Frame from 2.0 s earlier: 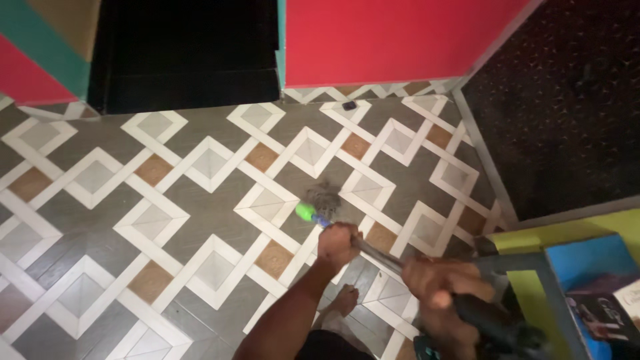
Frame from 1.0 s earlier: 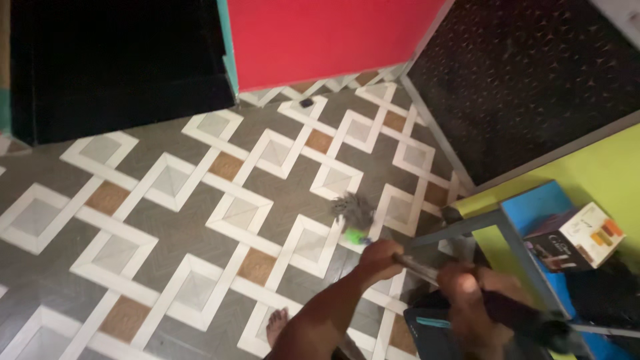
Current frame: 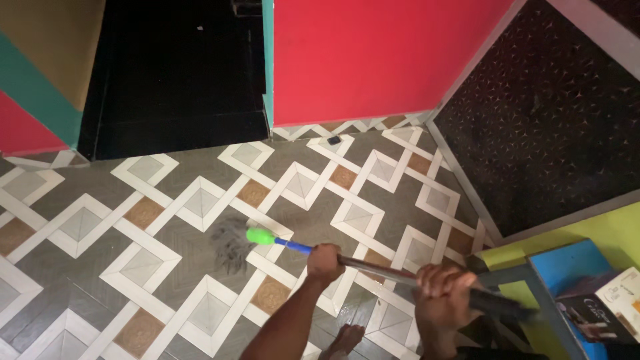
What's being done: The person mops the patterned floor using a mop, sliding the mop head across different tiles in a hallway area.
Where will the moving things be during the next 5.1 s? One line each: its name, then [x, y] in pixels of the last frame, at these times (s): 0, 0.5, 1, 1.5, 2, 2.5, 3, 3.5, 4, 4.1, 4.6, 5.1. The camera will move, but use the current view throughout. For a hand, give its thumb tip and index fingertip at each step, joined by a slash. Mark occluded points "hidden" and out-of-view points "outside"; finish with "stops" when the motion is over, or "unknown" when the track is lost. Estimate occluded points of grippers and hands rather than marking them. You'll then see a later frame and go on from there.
string mop with metal handle and green-blue neck: [350, 262] [346, 248] [372, 187] [381, 167] [376, 136] [383, 103] [390, 99] [353, 73] [380, 97] [387, 110] [391, 99] [391, 85]
left hand: [339, 262]/[339, 259] [349, 245]/[335, 251] [350, 201]/[350, 202] [356, 185]/[351, 189] [354, 159]/[349, 165] [372, 125]/[368, 129] [383, 131]/[380, 131] [340, 102]/[333, 105] [372, 118]/[367, 117] [383, 132]/[377, 134] [382, 129]/[380, 122] [374, 113]/[369, 116]
right hand: [471, 282]/[446, 296] [411, 259]/[412, 277] [432, 148]/[424, 170] [447, 119]/[440, 144] [432, 70]/[427, 95] [445, 54]/[432, 76] [439, 25]/[428, 51] outside/[409, 26] [440, 57]/[425, 72] [446, 66]/[431, 81] [452, 45]/[440, 59] [427, 23]/[427, 40]

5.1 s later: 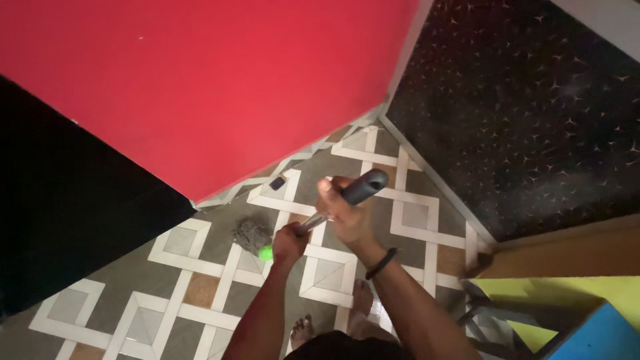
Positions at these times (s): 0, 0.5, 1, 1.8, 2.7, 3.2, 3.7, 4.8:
string mop with metal handle and green-blue neck: [310, 224] [364, 197] [411, 192] [394, 166] [343, 197] [365, 185] [379, 173] [352, 203]
left hand: [307, 229]/[303, 230] [349, 197]/[344, 203] [406, 207]/[399, 203] [376, 160]/[374, 160] [330, 208]/[324, 207] [349, 195]/[347, 196] [358, 183]/[356, 186] [337, 208]/[332, 208]
right hand: [324, 183]/[332, 207] [410, 163]/[409, 192] [453, 153]/[449, 175] [496, 151]/[478, 178] [424, 127]/[412, 160] [436, 140]/[420, 168] [436, 123]/[425, 153] [410, 168]/[404, 192]

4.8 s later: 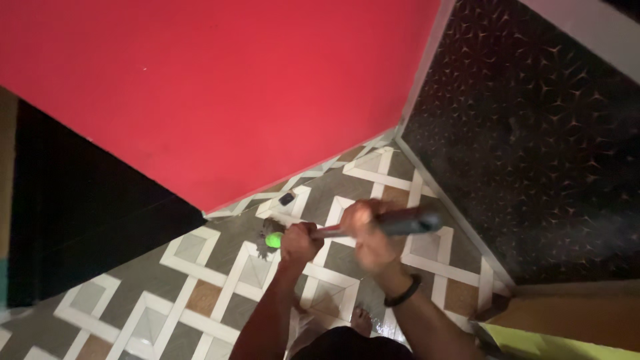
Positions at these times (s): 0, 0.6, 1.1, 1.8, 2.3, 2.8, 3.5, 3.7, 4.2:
string mop with metal handle and green-blue neck: [324, 233] [321, 255] [359, 291] [328, 316] [337, 281] [216, 314] [261, 310] [248, 307] [168, 353]
left hand: [319, 233]/[315, 232] [321, 246]/[317, 243] [372, 277]/[364, 263] [328, 298]/[323, 292] [357, 268]/[349, 255] [246, 280]/[245, 277] [287, 286]/[285, 283] [273, 282]/[271, 278] [197, 313]/[196, 318]
right hand: [360, 210]/[359, 232] [372, 266]/[366, 276] [360, 317]/[371, 324] [447, 335]/[439, 357] [363, 299]/[374, 324] outside [290, 343]/outside outside outside

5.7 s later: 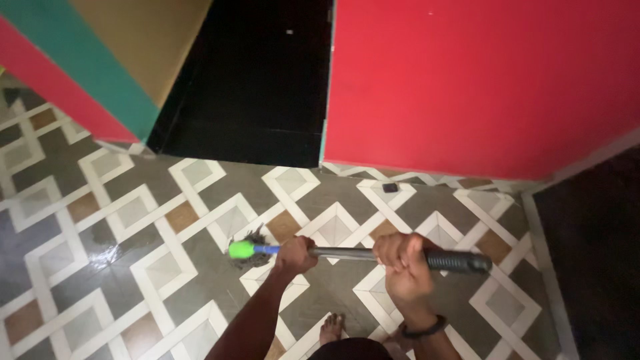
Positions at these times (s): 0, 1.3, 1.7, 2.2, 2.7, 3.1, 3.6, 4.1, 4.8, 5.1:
string mop with metal handle and green-blue neck: [323, 252] [343, 250] [369, 242] [369, 247] [367, 248] [376, 233] [388, 280] [391, 299] [292, 270] [289, 257]
left hand: [311, 253]/[312, 252] [333, 256]/[332, 247] [361, 247]/[362, 238] [364, 253]/[365, 241] [365, 247]/[358, 248] [367, 234]/[361, 232] [369, 274]/[367, 269] [374, 300]/[372, 294] [281, 280]/[282, 277] [282, 268]/[283, 262]
right hand: [419, 239]/[406, 264] [478, 242]/[448, 265] [491, 273]/[464, 301] [442, 267]/[427, 290] [428, 265]/[416, 280] [437, 220]/[423, 243] [489, 297]/[463, 316] [544, 350]/[507, 357] [396, 256]/[377, 277] [389, 258]/[368, 274]

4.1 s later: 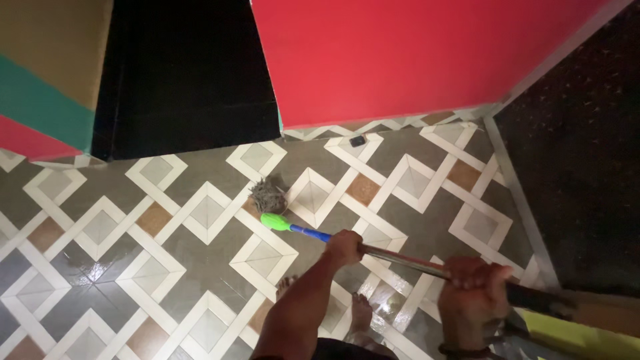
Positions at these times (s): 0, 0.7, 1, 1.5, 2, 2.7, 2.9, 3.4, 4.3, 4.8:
string mop with metal handle and green-blue neck: [371, 251] [270, 246] [265, 234] [316, 227] [293, 242] [308, 220] [317, 227] [265, 213] [263, 219] [250, 231]
left hand: [359, 253]/[357, 248] [267, 255]/[268, 252] [266, 243]/[266, 237] [326, 230]/[327, 223] [294, 255]/[293, 251] [317, 217]/[314, 211] [326, 227]/[324, 223] [278, 211]/[278, 206] [284, 214]/[286, 213] [266, 222]/[267, 224]
right hand: [509, 272]/[478, 284] [362, 214]/[349, 237] [353, 218]/[336, 237] [397, 255]/[373, 275] [386, 212]/[370, 239] [386, 279]/[364, 294] [411, 282]/[374, 303] [280, 280]/[281, 283] [248, 284]/[257, 288] [266, 290]/[277, 296]

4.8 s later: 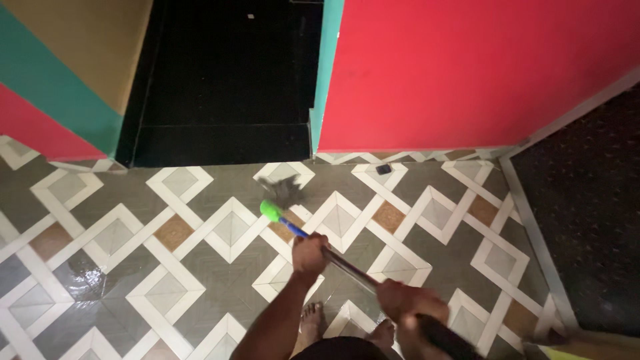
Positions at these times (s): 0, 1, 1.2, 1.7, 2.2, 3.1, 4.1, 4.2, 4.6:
string mop with metal handle and green-blue neck: [334, 258] [334, 238] [331, 252] [334, 252] [355, 237] [368, 256] [311, 257] [321, 246] [362, 253]
left hand: [326, 248]/[327, 250] [340, 226]/[329, 230] [343, 242]/[330, 246] [324, 265]/[317, 259] [343, 240]/[341, 238] [358, 258]/[354, 255] [295, 261]/[296, 258] [306, 253]/[305, 249] [347, 256]/[348, 254]
right hand: [412, 322]/[408, 328] [355, 287]/[364, 303] [333, 292]/[349, 302] [466, 247]/[444, 273] [466, 259]/[445, 277] [461, 276]/[442, 280] [414, 252]/[399, 273] [427, 251]/[411, 272] [481, 274]/[457, 295]

